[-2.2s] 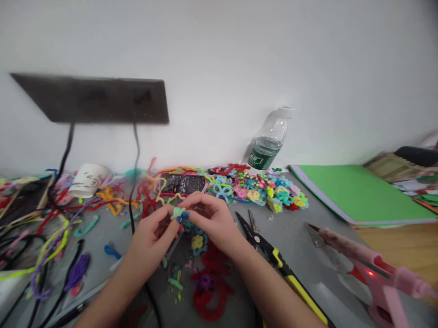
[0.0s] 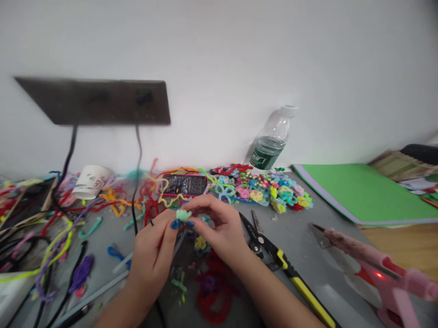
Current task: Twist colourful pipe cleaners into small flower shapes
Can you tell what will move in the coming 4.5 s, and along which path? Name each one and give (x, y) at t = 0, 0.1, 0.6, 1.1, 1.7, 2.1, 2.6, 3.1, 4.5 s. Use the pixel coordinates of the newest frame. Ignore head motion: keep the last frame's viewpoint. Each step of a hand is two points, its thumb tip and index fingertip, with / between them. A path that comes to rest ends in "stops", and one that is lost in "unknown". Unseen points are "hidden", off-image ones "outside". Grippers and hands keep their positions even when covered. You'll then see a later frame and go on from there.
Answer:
left hand: (174, 224)/(178, 240) (175, 221)/(178, 239) (184, 217)/(184, 237) (185, 216)/(182, 212) (180, 214)/(177, 212) (181, 216)/(179, 208) (180, 217)/(177, 215) (174, 217)/(174, 222) (180, 215)/(176, 227)
right hand: (185, 218)/(185, 212) (185, 218)/(185, 210) (194, 207)/(191, 211) (190, 208)/(189, 214) (183, 219)/(183, 213) (187, 214)/(189, 214) (188, 212)/(190, 217) (183, 216)/(186, 217) (178, 220)/(188, 220)

